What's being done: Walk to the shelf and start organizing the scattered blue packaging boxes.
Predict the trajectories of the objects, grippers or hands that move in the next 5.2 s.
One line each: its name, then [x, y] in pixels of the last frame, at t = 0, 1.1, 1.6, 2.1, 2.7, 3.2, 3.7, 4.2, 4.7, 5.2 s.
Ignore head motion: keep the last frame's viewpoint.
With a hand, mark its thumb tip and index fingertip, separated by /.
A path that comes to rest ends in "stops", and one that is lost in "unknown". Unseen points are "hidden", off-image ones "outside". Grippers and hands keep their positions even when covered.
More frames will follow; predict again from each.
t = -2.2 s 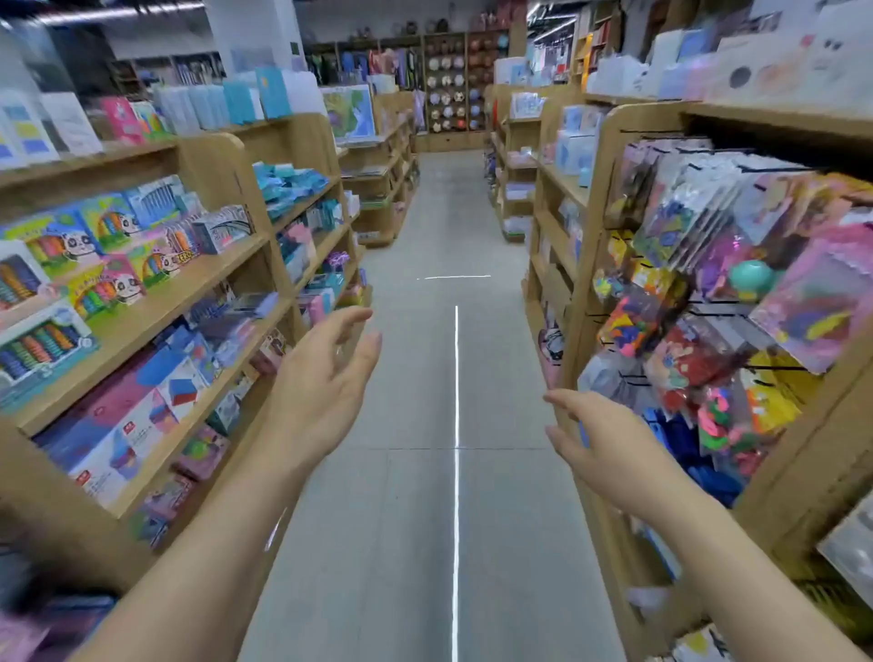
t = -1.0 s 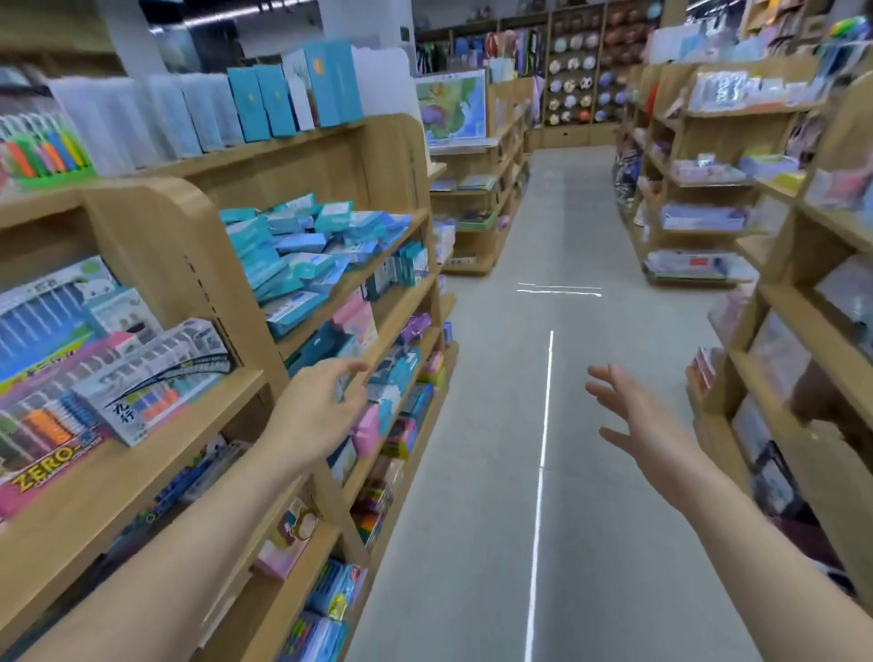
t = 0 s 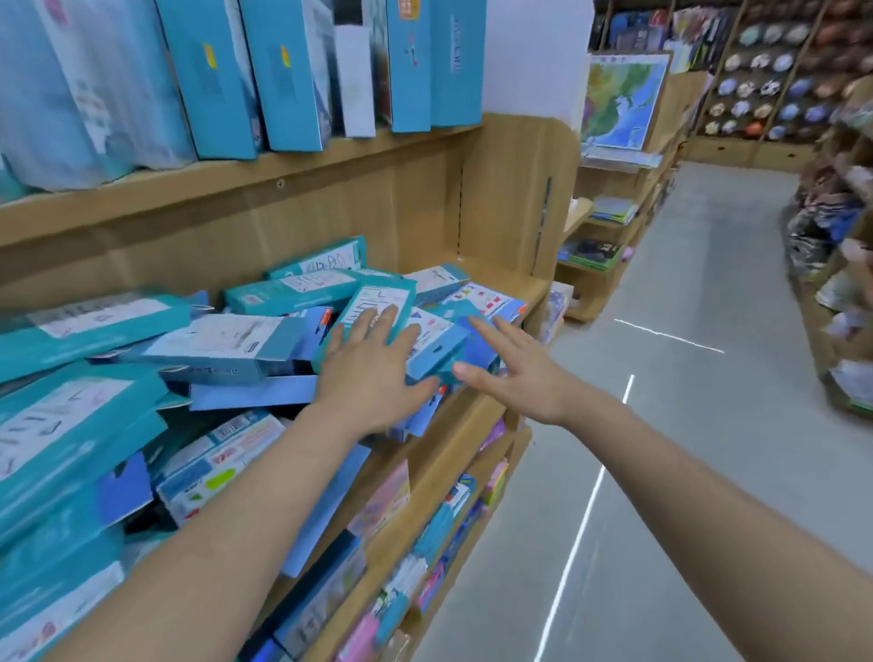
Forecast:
blue box with colorful geometric shapes: hidden [482, 247] [536, 221] [515, 244] [468, 195] [494, 174] [487, 196] [494, 255] [497, 231] [464, 215]
narrow blue box with wireframe solids: hidden hidden [365, 309] [365, 309] [409, 309] [400, 265] [395, 275] [427, 318] [424, 246] [393, 247]
tall teal box with a window: [371, 311] [365, 308] [391, 315] stops
left hand: [439, 373]/[416, 317] [420, 345]/[385, 345] [533, 329]/[451, 312] [490, 273]/[478, 252] [440, 296]/[419, 271] [454, 255]/[421, 225] [439, 233]/[428, 233] [454, 253]/[436, 255] [455, 223]/[437, 214] [409, 238]/[383, 225]
right hand: [455, 365]/[467, 311] [485, 242]/[473, 253] [516, 205]/[522, 222] [513, 229]/[496, 222] [453, 203]/[457, 184] [479, 190]/[485, 170] [470, 203]/[474, 186] [467, 231]/[450, 224] [478, 218]/[466, 204] [454, 216]/[449, 204]

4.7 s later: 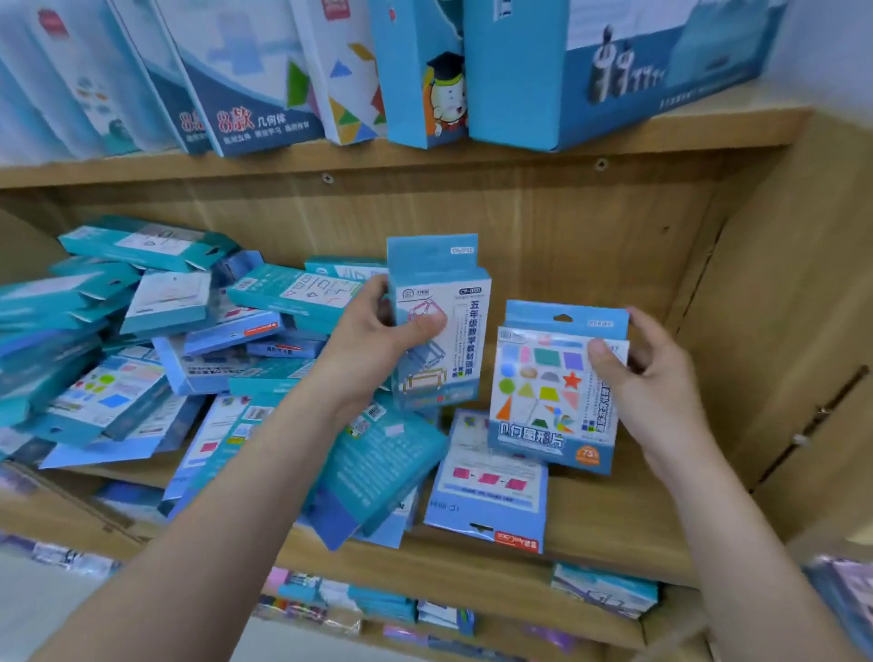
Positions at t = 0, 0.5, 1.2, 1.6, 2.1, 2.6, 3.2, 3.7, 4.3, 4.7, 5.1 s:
blue box with colorful geometric shapes: [557, 389] [576, 325] [547, 319] [540, 314] stops
narrow blue box with wireframe solids: [439, 325] [490, 301] [474, 294] stops
tall teal box with a window: [346, 272] [346, 272] [346, 272] [391, 276] [365, 273] [344, 253] [194, 228] [347, 301] [654, 293] [645, 284] [655, 280]
left hand: [440, 323]/[427, 293] [486, 302]/[471, 267] [397, 272]/[408, 239] [399, 282]/[399, 248] [403, 291]/[414, 269] [387, 223]/[396, 219] [144, 151]/[115, 139] [346, 300]/[319, 210] [628, 300]/[642, 247] [628, 266]/[627, 238] [630, 267]/[619, 249]
right hand: [589, 340]/[612, 303] [606, 311]/[620, 285] [578, 284]/[582, 276] [572, 300]/[619, 276] [417, 335]/[428, 303] [392, 341]/[409, 310] [255, 278]/[278, 243] [413, 342]/[432, 299] [610, 333]/[743, 262] [620, 337]/[670, 286] [614, 328]/[654, 271]

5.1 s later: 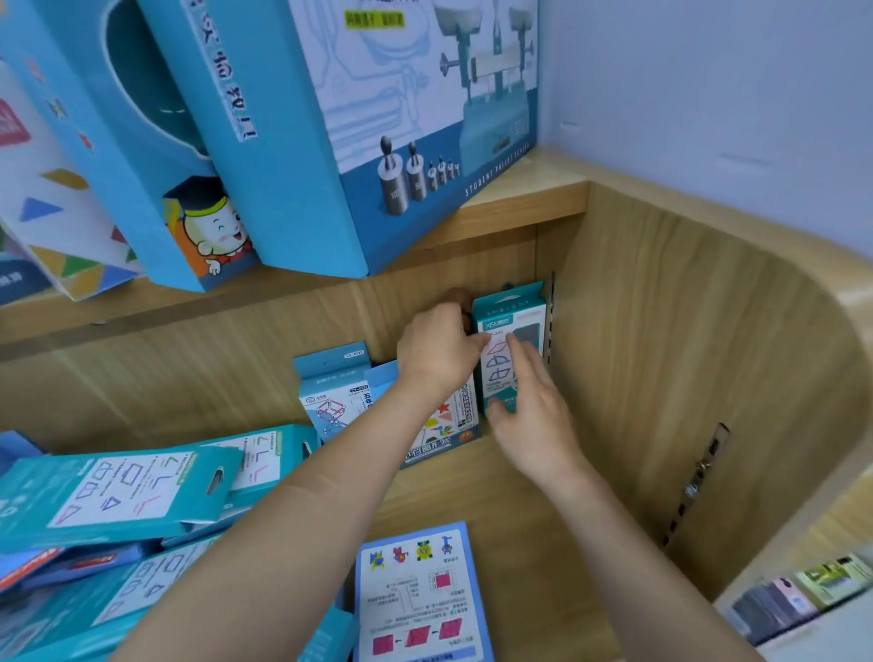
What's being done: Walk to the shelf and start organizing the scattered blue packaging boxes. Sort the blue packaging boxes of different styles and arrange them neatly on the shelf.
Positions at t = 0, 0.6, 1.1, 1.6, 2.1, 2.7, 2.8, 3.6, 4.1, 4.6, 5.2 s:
blue box with colorful geometric shapes: [439, 416] [409, 414] [413, 430] [448, 439] [439, 434] [355, 406] [358, 411] [362, 407] [334, 437] stops
narrow blue box with wireframe solids: [336, 390] [336, 390] [340, 406] [436, 362] [438, 357] [431, 382] [428, 384] [423, 385] [405, 412] stops
blue and white area-learning kit box: [420, 601] [420, 601] [420, 601] [420, 601] [420, 601] [420, 601] [420, 601] [420, 601] [420, 601] [418, 620] [457, 548]
left hand: [486, 332]/[471, 315] [297, 469]/[292, 411] [324, 418]/[289, 376] [425, 382]/[422, 338] [412, 371]/[409, 358] [320, 400]/[325, 356] [326, 401]/[331, 358] [332, 430]/[328, 392] [309, 449]/[322, 435] outside [393, 500]/[399, 512]
right hand: [492, 398]/[509, 330] [421, 408]/[398, 349] [400, 426]/[397, 378] [480, 433]/[446, 379] [468, 410]/[458, 378] [439, 398]/[426, 340] [447, 393]/[424, 339] [450, 393]/[433, 352] [431, 460]/[413, 430] outside/[393, 618] [477, 542]/[459, 498]

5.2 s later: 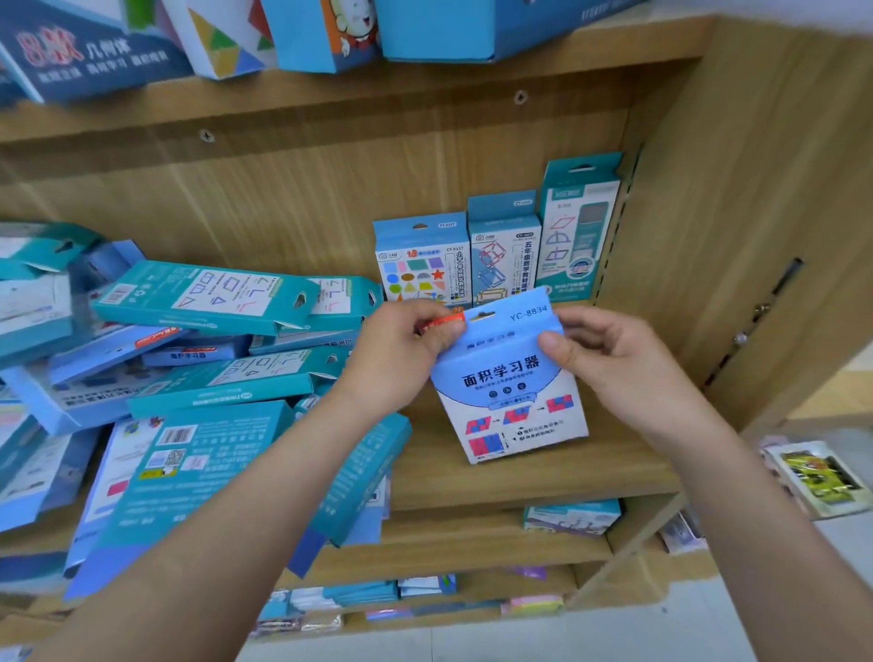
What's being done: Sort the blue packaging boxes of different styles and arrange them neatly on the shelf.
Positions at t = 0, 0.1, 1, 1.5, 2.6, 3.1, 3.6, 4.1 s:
blue and white area-learning kit box: [507, 378] [513, 386] [499, 287] [466, 314] [521, 291] [439, 218] [392, 209] [393, 241]
long teal box with shape diagrams: [207, 296] [207, 296] [207, 296] [255, 294] [503, 398] [519, 429] stops
long teal box with shape diagrams: [331, 300] [331, 300] [339, 296] [320, 318] [549, 448] [557, 461] stops
narrow blue box with wireframe solids: [307, 341] [307, 341] [307, 341] [307, 341] [307, 341] [334, 302] [302, 279] [464, 356]
left hand: [461, 322]/[466, 331] [466, 316]/[470, 328] [357, 313]/[344, 288] [298, 339]/[309, 277] [477, 412]/[494, 370] [375, 346]/[369, 277] [340, 371]/[363, 230] [440, 388]/[465, 330]
right hand: [540, 345]/[524, 319] [548, 334]/[532, 318] [529, 289]/[536, 250] [497, 292]/[503, 268] [562, 288]/[588, 261] [477, 235]/[501, 211] [422, 225]/[444, 205] [424, 244]/[440, 209]

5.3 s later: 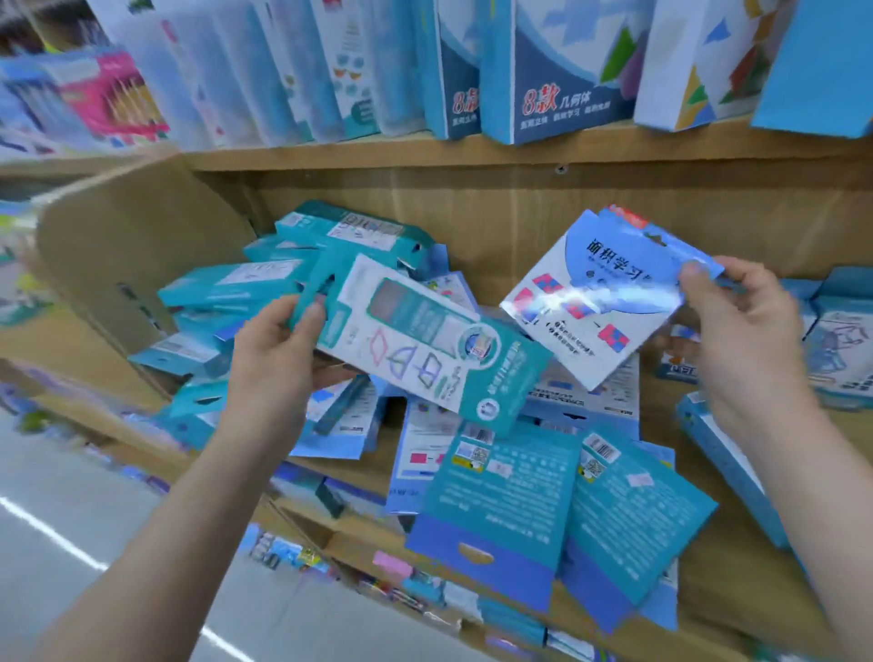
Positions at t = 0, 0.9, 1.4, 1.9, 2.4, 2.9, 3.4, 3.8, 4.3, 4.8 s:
blue and white area-learning kit box: [607, 296] [524, 412] [507, 411] [506, 412] [502, 412] [503, 412] [501, 383] [599, 331] [660, 316] [568, 248]
tall teal box with a window: [423, 344] [498, 480] stops
light blue box with pinwheel picture: [582, 354] [582, 354] [581, 352] [576, 346] [614, 316] [610, 312] [591, 275] stops
left hand: [323, 304]/[341, 301] [515, 388]/[494, 337] [489, 387]/[473, 334] [488, 391]/[474, 337] [491, 387]/[473, 330] [491, 390]/[477, 334] [481, 366]/[464, 314] [506, 287]/[515, 270] [511, 367]/[530, 313] [483, 367]/[524, 324]
right hand: [686, 263]/[703, 261] [606, 350]/[606, 363] [580, 419]/[605, 365] [595, 378]/[610, 338] [652, 276]/[663, 289] [649, 312]/[635, 276] [544, 336]/[532, 333] [646, 309]/[654, 288] [693, 304]/[717, 277] [592, 268]/[620, 239]

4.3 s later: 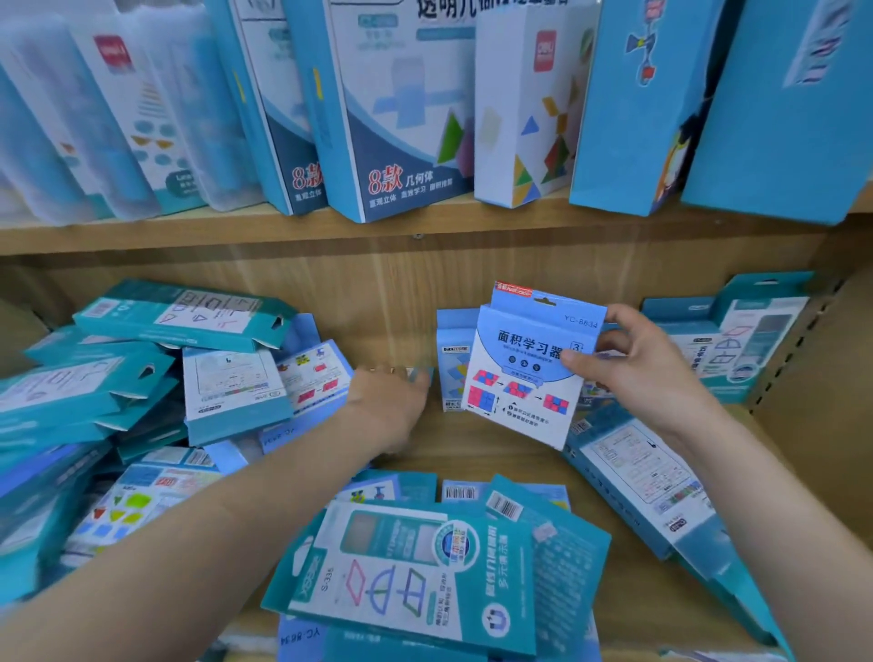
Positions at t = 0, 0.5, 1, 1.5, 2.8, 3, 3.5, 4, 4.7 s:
blue and white area-learning kit box: [532, 366] [440, 311] [386, 346] [398, 366] [379, 355] stops
long teal box with shape diagrams: [723, 573] [723, 573] [723, 573] [723, 573] [723, 573] [723, 573] [723, 573] [721, 556] [627, 502]
long teal box with shape diagrams: [785, 614] [785, 614] [785, 614] [785, 614] [785, 614] [785, 614] [785, 614] [739, 560] [691, 504]
narrow blue box with wireframe solids: [648, 480] [648, 480] [648, 480] [648, 480] [648, 480] [648, 480] [648, 480] [733, 527] [670, 377]
light blue box with pinwheel picture: [457, 358] [457, 358] [457, 358] [457, 358] [495, 356] [496, 357] [498, 365] stops
slim blue box with teal hang tab: [396, 385] [388, 409] [380, 421] [374, 415] [407, 409] stops
left hand: [405, 433]/[414, 372] [375, 443]/[410, 388] [352, 447]/[403, 389] [348, 438]/[396, 376] [458, 355]/[460, 312] [463, 349]/[460, 311] [476, 340]/[475, 318] [666, 554]/[668, 478] [522, 322]/[541, 335]
right hand: [556, 352]/[570, 325] [466, 329]/[485, 300] [403, 341]/[409, 309] [425, 358]/[424, 318] [568, 348]/[577, 324] [575, 349]/[577, 326] [656, 400]/[655, 365] [685, 583]/[715, 476] [668, 587]/[677, 476]

